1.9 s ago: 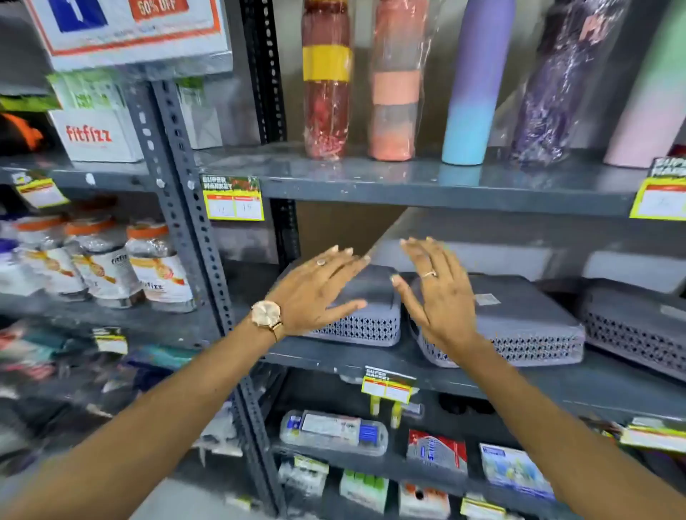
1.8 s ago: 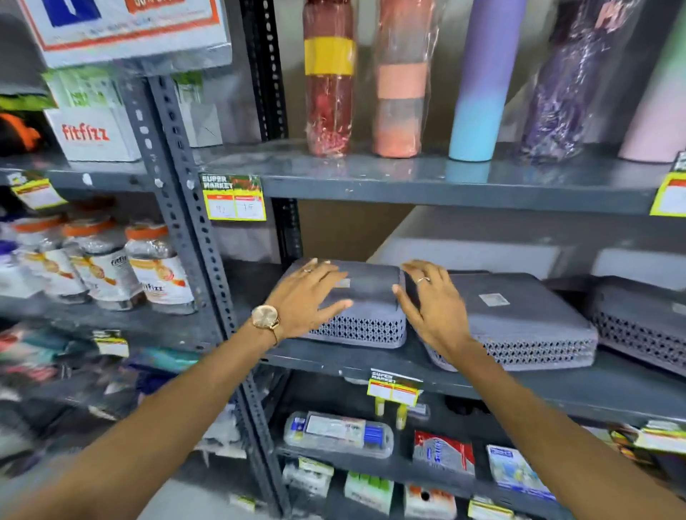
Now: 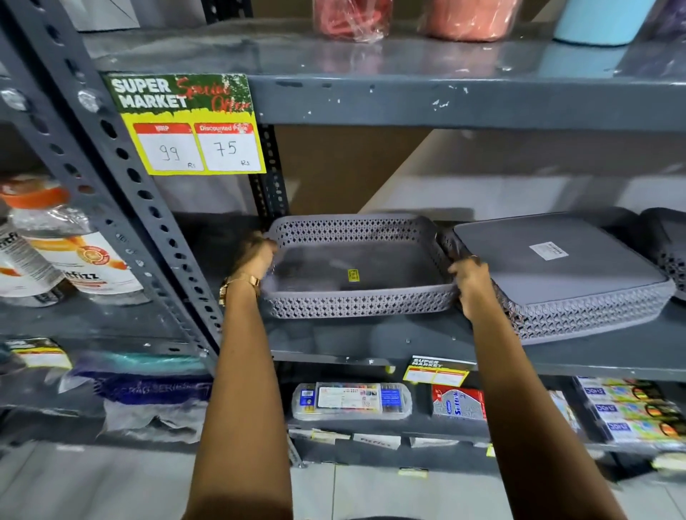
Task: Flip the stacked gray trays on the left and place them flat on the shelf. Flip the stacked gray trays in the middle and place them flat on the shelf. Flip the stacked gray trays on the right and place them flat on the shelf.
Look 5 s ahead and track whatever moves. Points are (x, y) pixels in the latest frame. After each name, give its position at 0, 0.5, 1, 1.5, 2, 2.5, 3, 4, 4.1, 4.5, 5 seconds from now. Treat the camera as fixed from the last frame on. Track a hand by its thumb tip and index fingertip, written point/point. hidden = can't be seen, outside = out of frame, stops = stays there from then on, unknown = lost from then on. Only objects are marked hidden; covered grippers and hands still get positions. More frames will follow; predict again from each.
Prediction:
stack of gray perforated trays: (356, 266) (355, 274) (304, 270) stops
stack of gray perforated trays: (557, 273) (557, 273) (556, 279) (543, 276) (595, 220) (559, 272) (559, 273) (625, 273) stops
stack of gray perforated trays: (669, 247) (669, 247) (669, 247) (669, 247) (669, 247) (669, 247) (669, 247) outside outside outside outside
left hand: (276, 246)/(282, 244) (292, 252)/(265, 223) (525, 244)/(495, 231) (504, 228)/(455, 260) (522, 175)/(469, 203) (502, 277)/(467, 268) (507, 283)/(481, 285) outside/(663, 215) outside/(657, 233) outside outside
right hand: (453, 270)/(451, 261) (439, 286)/(441, 286) (592, 231)/(592, 239) (614, 227)/(605, 242) outside (672, 270)/(657, 272) (651, 287)/(645, 284) outside outside outside outside

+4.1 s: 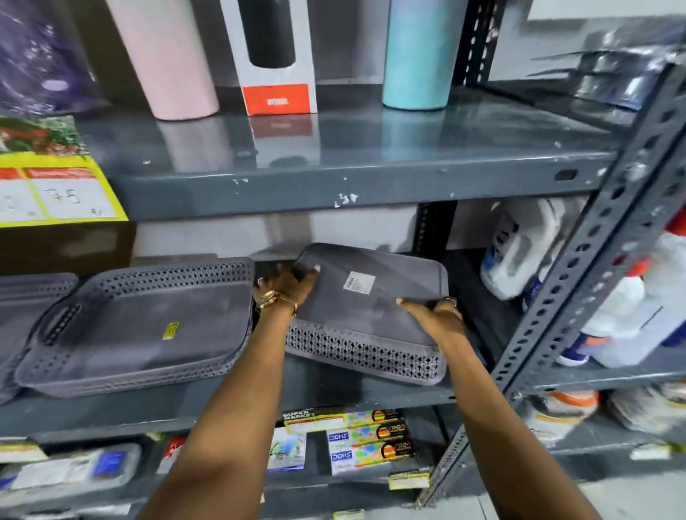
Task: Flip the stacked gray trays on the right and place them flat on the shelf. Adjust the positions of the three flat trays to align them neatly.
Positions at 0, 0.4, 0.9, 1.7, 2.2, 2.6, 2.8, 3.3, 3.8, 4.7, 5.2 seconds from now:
stack of gray perforated trays: (21, 330) (21, 330) (21, 330) (21, 330) (21, 330) outside outside (14, 328) (23, 319) outside outside
stack of gray perforated trays: (152, 325) (152, 325) (152, 325) (152, 325) (130, 330) (129, 332) (128, 334) (139, 317) (145, 303) (117, 354) (113, 355)
stack of gray perforated trays: (367, 311) (359, 259) (367, 281) (350, 302) (330, 309) (321, 314) (327, 323) (333, 314) (328, 299) (333, 347) (322, 345)
left hand: (317, 265)/(285, 270) (271, 220)/(273, 249) (263, 258)/(276, 272) (267, 334)/(270, 316) (95, 343)/(87, 326) (46, 363)/(30, 351) (36, 365)/(29, 347) (46, 337)/(49, 326) (55, 325)/(61, 304) (8, 386)/(12, 357) (9, 382)/(13, 348)
right hand: (392, 296)/(427, 307) (447, 223)/(456, 229) (468, 255)/(459, 272) (417, 312)/(441, 282) (207, 324)/(251, 335) (224, 335)/(246, 336) (230, 342)/(249, 339) (242, 325)/(254, 322) (243, 313)/(257, 311) (234, 363)/(250, 359) (210, 363)/(238, 371)

